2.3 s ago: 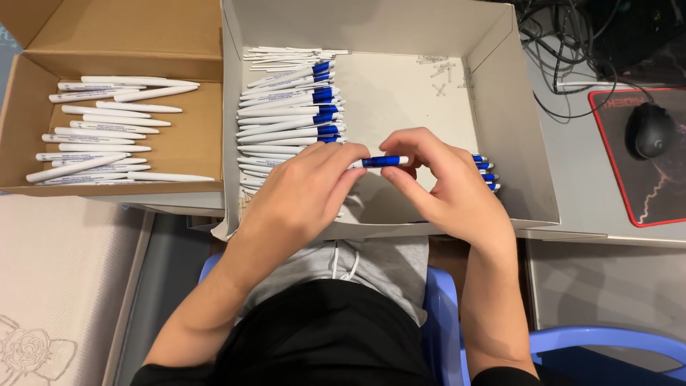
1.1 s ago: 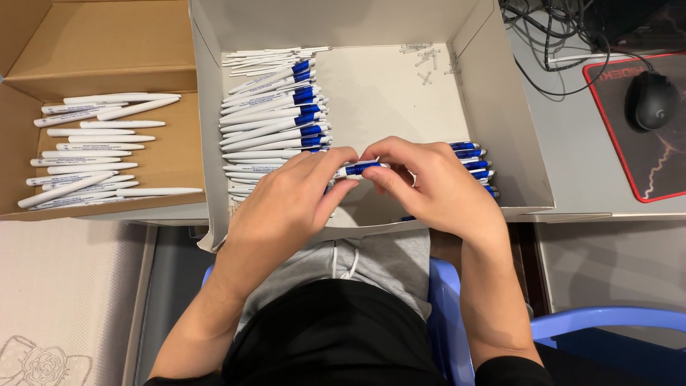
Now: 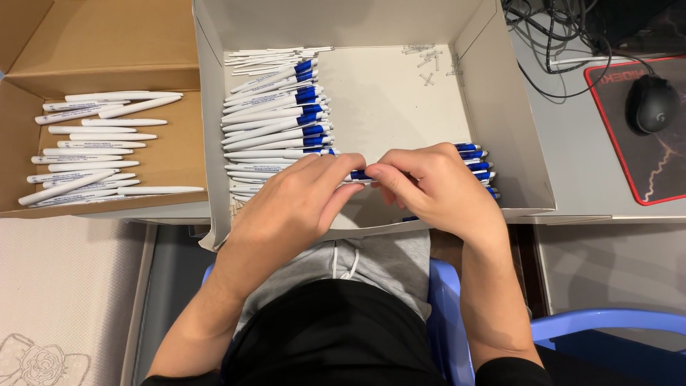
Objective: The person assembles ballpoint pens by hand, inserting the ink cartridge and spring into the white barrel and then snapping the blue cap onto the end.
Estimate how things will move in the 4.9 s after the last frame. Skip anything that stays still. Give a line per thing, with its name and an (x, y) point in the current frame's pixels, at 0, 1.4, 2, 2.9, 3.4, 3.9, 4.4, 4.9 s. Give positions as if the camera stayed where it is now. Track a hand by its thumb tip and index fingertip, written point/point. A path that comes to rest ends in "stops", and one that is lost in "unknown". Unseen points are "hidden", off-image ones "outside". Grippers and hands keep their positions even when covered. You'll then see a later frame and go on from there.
white pen with blue cap: (347, 176) (343, 168) (341, 169) (344, 176) (339, 175) (366, 168) (372, 164) (294, 89)
left hand: (358, 191)/(360, 169) (348, 177)/(353, 159) (350, 177)/(353, 158) (355, 187)/(357, 163) (351, 189)/(354, 160) (347, 177)/(348, 160) (339, 157)/(338, 152) (290, 102)/(284, 92)
right hand: (373, 168)/(391, 200) (368, 179)/(363, 157) (370, 175)/(366, 162) (371, 168)/(392, 190) (375, 164)/(378, 180) (378, 168)/(379, 155) (363, 135)/(394, 182) (456, 146)/(456, 155)

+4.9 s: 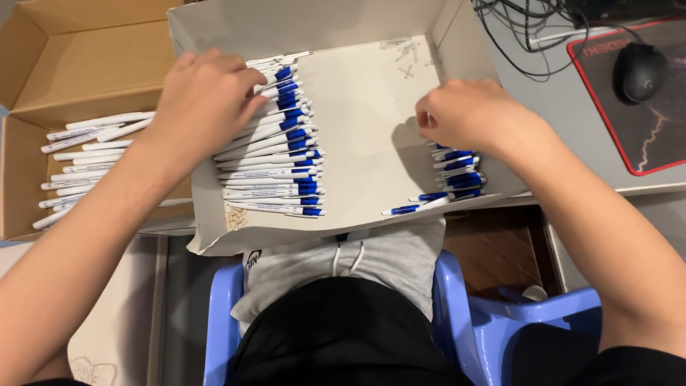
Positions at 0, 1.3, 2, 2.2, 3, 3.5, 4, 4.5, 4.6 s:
white pen with blue cap: (260, 85) (126, 95) stops
thin white ink cartridge: hidden hidden hidden hidden hidden (248, 43) (234, 20) (300, 151) (302, 149)
small metal spring: hidden hidden hidden hidden hidden hidden (381, 43) (350, 136) (345, 138)
left hand: (263, 99)/(256, 89) (254, 170)/(260, 175) (223, 68)/(230, 68) (229, 77)/(240, 75) (223, 58)/(228, 61) (211, 44)/(220, 48) (195, 29)/(215, 37) (271, 161)/(282, 161) (270, 162)/(281, 159)
right hand: (431, 125)/(433, 135) (412, 65)/(406, 63) (411, 63)/(405, 74) (401, 70)/(404, 71) (405, 68)/(398, 72) (410, 62)/(401, 72) (387, 42)/(384, 49) (360, 135)/(351, 132) (358, 137)/(347, 139)

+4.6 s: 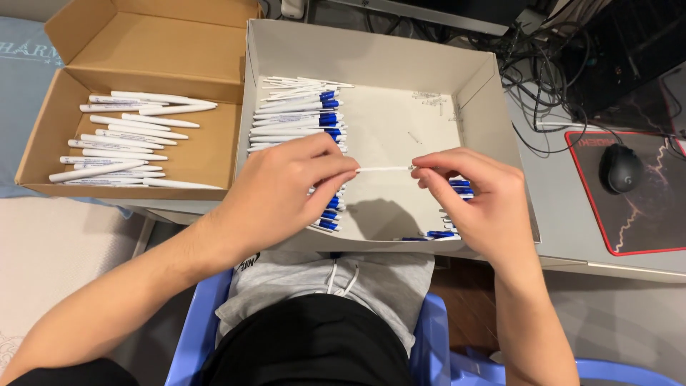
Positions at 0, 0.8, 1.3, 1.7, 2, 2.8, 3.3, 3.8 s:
thin white ink cartridge: (375, 169) (374, 181) (395, 167) (442, 158) (440, 157) (426, 189) (413, 178) hidden
small metal spring: (413, 168) (390, 182) (364, 182) (394, 161) (420, 144) (390, 182) (387, 172) hidden
white pen barrel: (177, 109) (177, 109) (177, 109) (177, 109) (183, 114) (314, 174) (320, 179) (318, 186)
left hand: (349, 174)/(355, 173) (356, 177)/(352, 192) (364, 196)/(363, 170) (186, 103)/(190, 103) (187, 107)/(190, 109) (296, 180)/(299, 172) (312, 187)/(317, 179) (317, 195)/(315, 200)
right hand: (424, 170)/(414, 169) (397, 179)/(393, 194) (395, 166)/(381, 171) (440, 152)/(425, 158) (433, 155)/(413, 151) (405, 188)/(404, 190) (404, 177)/(384, 159) (323, 166)/(314, 147)

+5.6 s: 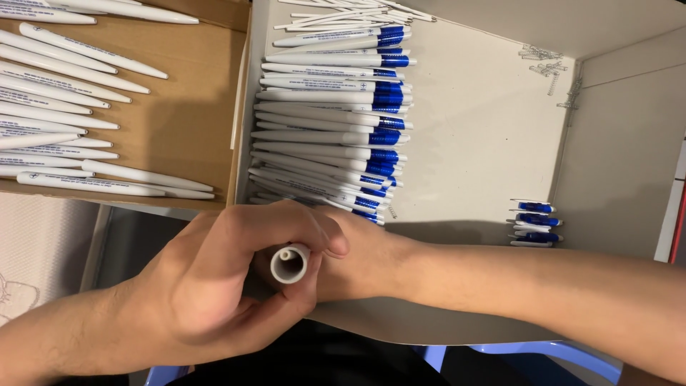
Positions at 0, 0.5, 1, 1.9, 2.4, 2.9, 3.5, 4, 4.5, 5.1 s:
thin white ink cartridge: (288, 255) (55, 292) (427, 344) (324, 224) (347, 234) (376, 234) (402, 237) (412, 235) (433, 234) (463, 231)
white pen barrel: (287, 265) (168, 270) (387, 306) (307, 220) (331, 227) (359, 230) (375, 230) (382, 229) (394, 233) (410, 232)
blue pen cap with white clip: hidden hidden hidden (429, 272) (456, 210) (440, 229) (438, 231) (435, 234) (431, 241) (433, 249)
small beige plastic pen insert: hidden (351, 224) (432, 263) (373, 219) (402, 226) (431, 226) (426, 230) hidden hidden hidden
left hand: (315, 263)/(307, 234) (263, 259)/(234, 255) (419, 262)/(401, 275) (351, 227)/(323, 222) (377, 233)/(351, 227) (405, 228)/(392, 224) (391, 232)/(418, 220) (381, 243)/(408, 219) (403, 241)/(431, 224) (406, 221)/(408, 226)
right hand: (286, 267)/(303, 270) (365, 232)/(351, 233) (428, 271)/(434, 270) (431, 270)/(437, 267) (465, 232)/(446, 212) (440, 239)/(429, 225) (436, 243)/(424, 225) (435, 248)/(423, 227) (435, 254)/(423, 230) (432, 256)/(420, 229)

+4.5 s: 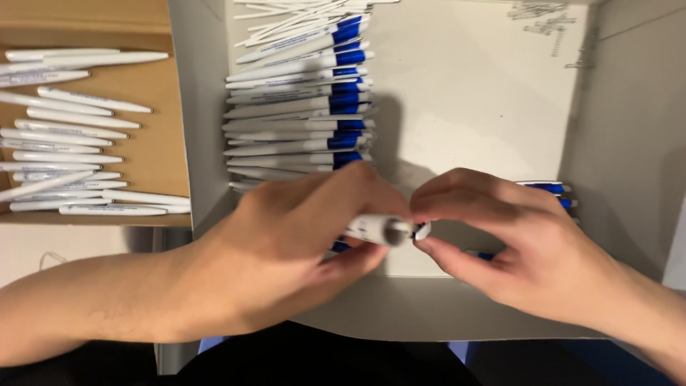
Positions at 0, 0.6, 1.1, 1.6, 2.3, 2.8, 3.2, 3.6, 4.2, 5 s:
thin white ink cartridge: (405, 227) (421, 226) (417, 206) (414, 222) (413, 218) (433, 257) (418, 310) (399, 251) (381, 194) (381, 198)
white pen barrel: (367, 228) (367, 227) (366, 215) (359, 222) (360, 221) (376, 245) (361, 284) (331, 208) (334, 197) (352, 197)
blue pen cap with white clip: (421, 231) (423, 238) (424, 245) (429, 250) (426, 247) (412, 234) (421, 236) (462, 207) (439, 186) (423, 188)
left hand: (378, 236)/(395, 219) (365, 217)/(358, 225) (382, 239)/(358, 219) (384, 231)/(357, 225) (389, 233)/(359, 227) (358, 235)/(370, 221) (365, 222)/(375, 238) (386, 269)/(342, 220) (348, 211)/(354, 182) (357, 216)/(368, 186)
right hand: (425, 246)/(410, 219) (424, 247)/(411, 218) (423, 244)/(406, 219) (413, 249)/(413, 217) (414, 254)/(414, 219) (436, 247)/(410, 216) (413, 249)/(413, 212) (461, 223)/(456, 196) (447, 195)/(444, 178) (433, 200)/(425, 180)

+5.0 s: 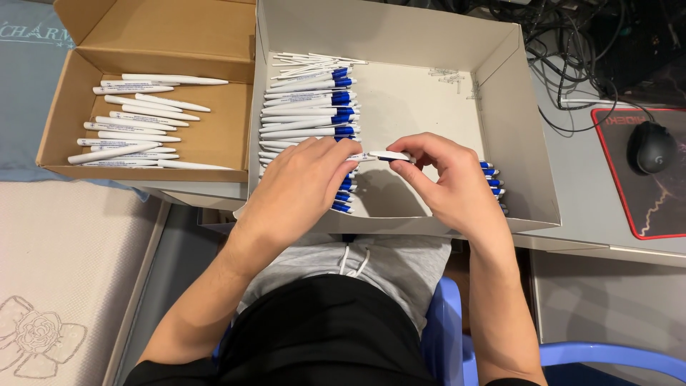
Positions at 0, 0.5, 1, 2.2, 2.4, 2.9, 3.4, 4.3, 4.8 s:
white pen barrel: (349, 158) (350, 162) (370, 163) (372, 158) stops
left hand: (353, 164)/(358, 156) (356, 168)/(362, 157) (373, 170)/(377, 156) (378, 164)/(380, 154) (381, 172)/(385, 154) (377, 165)/(380, 157) (378, 167)/(379, 159) stops
right hand: (397, 165)/(391, 149) (392, 166)/(383, 151) (403, 150)/(403, 183) (403, 165)/(396, 141) (406, 158)/(393, 159) (400, 166)/(393, 147) (402, 159)/(387, 156) (400, 164)/(390, 165) (400, 169)/(391, 155)

